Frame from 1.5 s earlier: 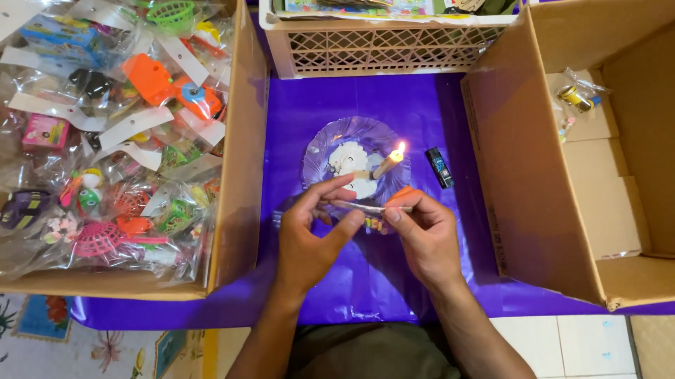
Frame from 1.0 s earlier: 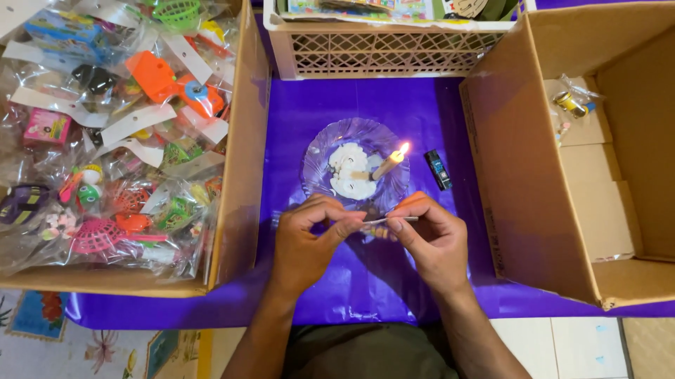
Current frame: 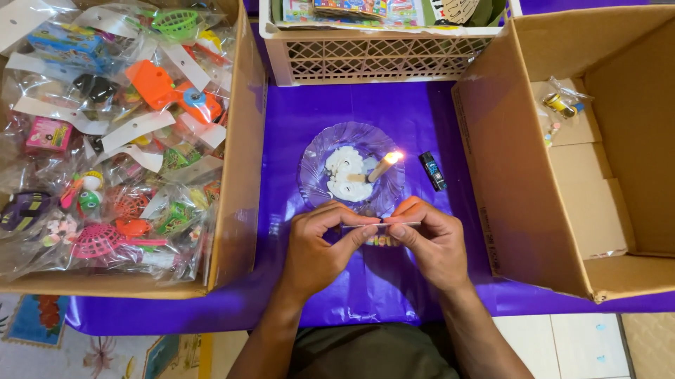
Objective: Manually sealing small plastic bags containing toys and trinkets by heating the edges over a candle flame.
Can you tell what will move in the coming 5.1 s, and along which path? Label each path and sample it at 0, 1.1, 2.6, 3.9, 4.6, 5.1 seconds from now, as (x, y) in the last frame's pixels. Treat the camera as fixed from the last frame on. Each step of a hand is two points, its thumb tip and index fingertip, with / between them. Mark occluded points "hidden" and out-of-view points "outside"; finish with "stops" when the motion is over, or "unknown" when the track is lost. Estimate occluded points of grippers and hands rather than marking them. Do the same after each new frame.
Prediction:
small clear bag of colorful beads: (382, 235) (389, 240) (435, 250) (576, 122) hidden hidden
left hand: (377, 226)/(375, 223) (382, 227)/(378, 226) (422, 272)/(420, 252) (387, 259)/(388, 244) (203, 124)/(192, 113) (122, 175)/(117, 208)
right hand: (391, 226)/(389, 226) (396, 224)/(390, 225) (469, 231)/(452, 225) (608, 159)/(599, 142) (305, 282)/(298, 268) (200, 116)/(182, 84)

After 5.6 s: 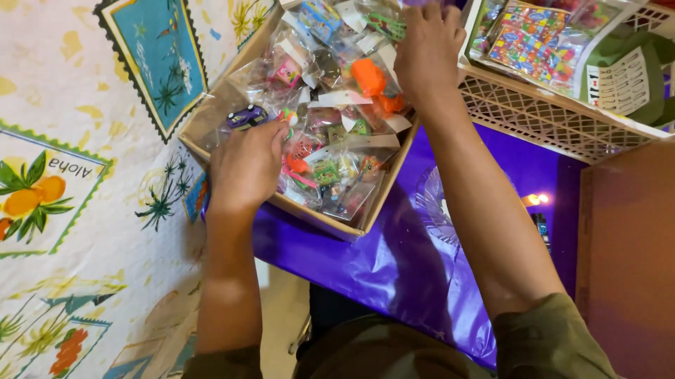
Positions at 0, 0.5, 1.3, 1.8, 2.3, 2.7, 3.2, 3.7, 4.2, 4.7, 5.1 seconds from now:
clear bag with green toy basket and white header: (386, 24) (393, 21) (400, 158) (475, 231) (496, 282) (492, 311) (478, 298) (474, 301) (482, 306) (490, 305) (481, 306)
left hand: (278, 133)/(283, 139) (295, 125)/(295, 111) (340, 179)/(304, 121) (436, 261)/(402, 159) (502, 304)/(506, 242) (509, 345)/(510, 287) (479, 270)/(482, 247) (466, 255)/(467, 249) (482, 271)/(481, 261) (478, 261)/(466, 246) (472, 278)/(473, 257)
right hand: (414, 41)/(406, 14) (429, 15)/(409, 10) (488, 133)/(494, 132) (528, 223)/(522, 218) (599, 259)/(564, 227) (534, 270)/(530, 263) (502, 269)/(502, 255) (499, 269)/(502, 261) (499, 277)/(501, 265) (509, 272)/(513, 262) (491, 271)/(493, 261)

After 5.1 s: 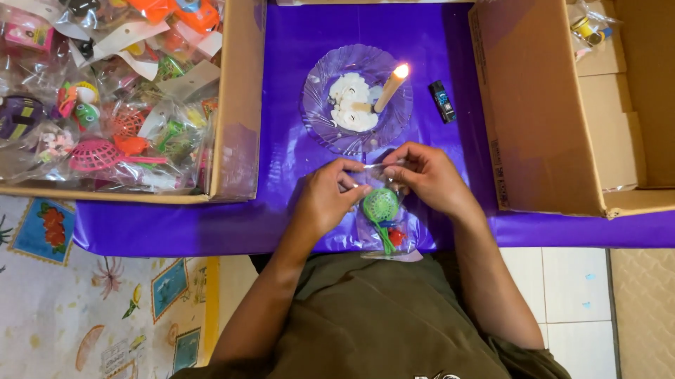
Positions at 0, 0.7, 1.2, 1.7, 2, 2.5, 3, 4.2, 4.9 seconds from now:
left hand: (364, 190)/(362, 168) (360, 173)/(361, 165) (355, 169)/(359, 162) (348, 170)/(354, 174) (347, 173)/(353, 178) (349, 175)/(355, 176) (346, 189)/(363, 174) (356, 170)/(353, 165) (360, 172)/(360, 168)
right hand: (385, 173)/(385, 163) (386, 168)/(383, 161) (384, 167)/(378, 154) (387, 166)/(381, 165) (393, 170)/(384, 169) (389, 176)/(384, 174) (396, 179)/(373, 168) (383, 172)/(384, 165) (378, 172)/(377, 168)

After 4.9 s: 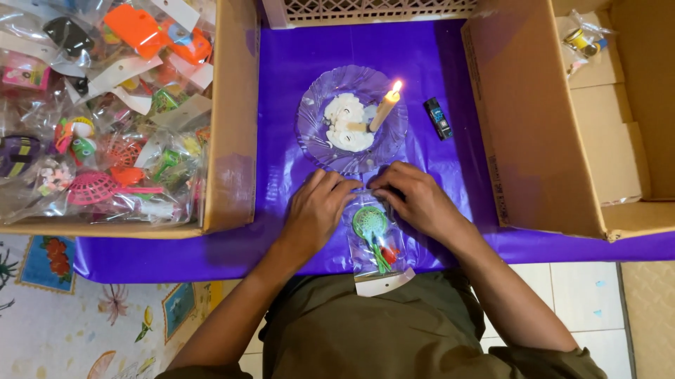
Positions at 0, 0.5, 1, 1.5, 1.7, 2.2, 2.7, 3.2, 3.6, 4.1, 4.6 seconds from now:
left hand: (356, 194)/(356, 190) (351, 198)/(349, 195) (354, 197)/(350, 203) (348, 208)/(351, 205) (341, 214)/(360, 196) (338, 215)/(354, 194) (330, 219)/(349, 196) (331, 221)/(358, 192) (333, 218)/(356, 192) (319, 224)/(335, 195) (359, 192)/(355, 188)
right hand: (374, 194)/(373, 190) (375, 192)/(374, 190) (386, 191)/(381, 193) (386, 202)/(379, 195) (388, 203)/(383, 200) (390, 201)/(374, 196) (404, 204)/(383, 193) (406, 206)/(387, 195) (392, 198)/(371, 194) (397, 195)/(379, 195) (401, 202)/(378, 191)

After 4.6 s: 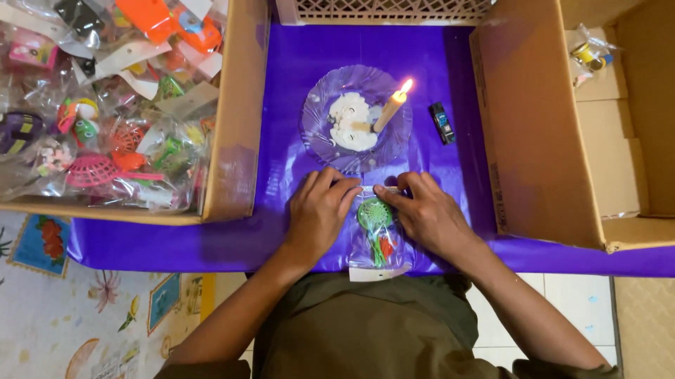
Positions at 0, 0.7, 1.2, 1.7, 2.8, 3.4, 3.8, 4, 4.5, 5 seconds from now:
clear bag with green toy basket and white header: (377, 228) (376, 237) (374, 219) (374, 208) (369, 191) (374, 181) (365, 164) (359, 158) (354, 149) (352, 144)
left hand: (360, 191)/(356, 186) (361, 201)/(355, 198) (372, 203)/(367, 183) (378, 187)/(374, 175) (356, 161)/(354, 167) (358, 146)/(352, 145) (344, 121)/(342, 126) (337, 111)/(337, 120) (334, 95)/(329, 115) (330, 90)/(325, 109)
right hand: (401, 202)/(379, 191) (382, 206)/(381, 196) (390, 196)/(394, 196) (383, 190)/(390, 187) (409, 163)/(408, 164) (413, 145)/(411, 146) (402, 120)/(399, 123) (399, 115)/(395, 119) (398, 103)/(398, 112) (394, 102)/(393, 111)

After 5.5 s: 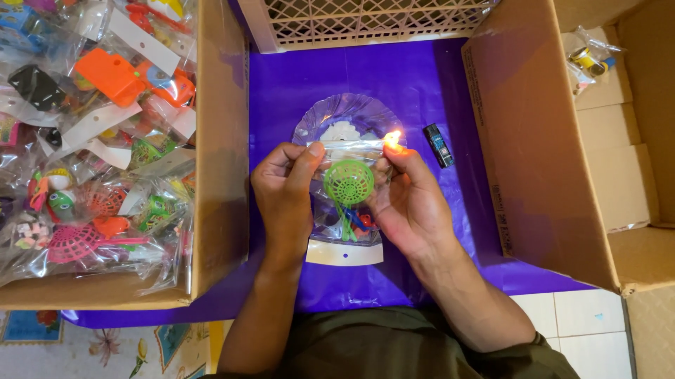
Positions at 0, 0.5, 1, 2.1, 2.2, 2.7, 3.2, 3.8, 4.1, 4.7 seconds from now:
clear bag with green toy basket and white header: (348, 198) (362, 196) (360, 196) (393, 193) (393, 193) (367, 195) (394, 195) (423, 201) (424, 202) (393, 195)
left hand: (321, 146)/(319, 161) (340, 145)/(341, 160) (333, 146)/(334, 159) (378, 142)/(376, 150) (378, 142)/(376, 150) (345, 145)/(344, 152) (379, 143)/(376, 151) (411, 148)/(408, 159) (413, 146)/(409, 164) (376, 140)/(375, 150)
right hand: (394, 146)/(390, 157) (406, 145)/(403, 154) (401, 146)/(399, 152) (438, 146)/(435, 156) (439, 145)/(436, 156) (411, 145)/(410, 155) (442, 145)/(439, 156) (478, 156)/(471, 167) (480, 156)/(474, 167) (441, 148)/(437, 158)

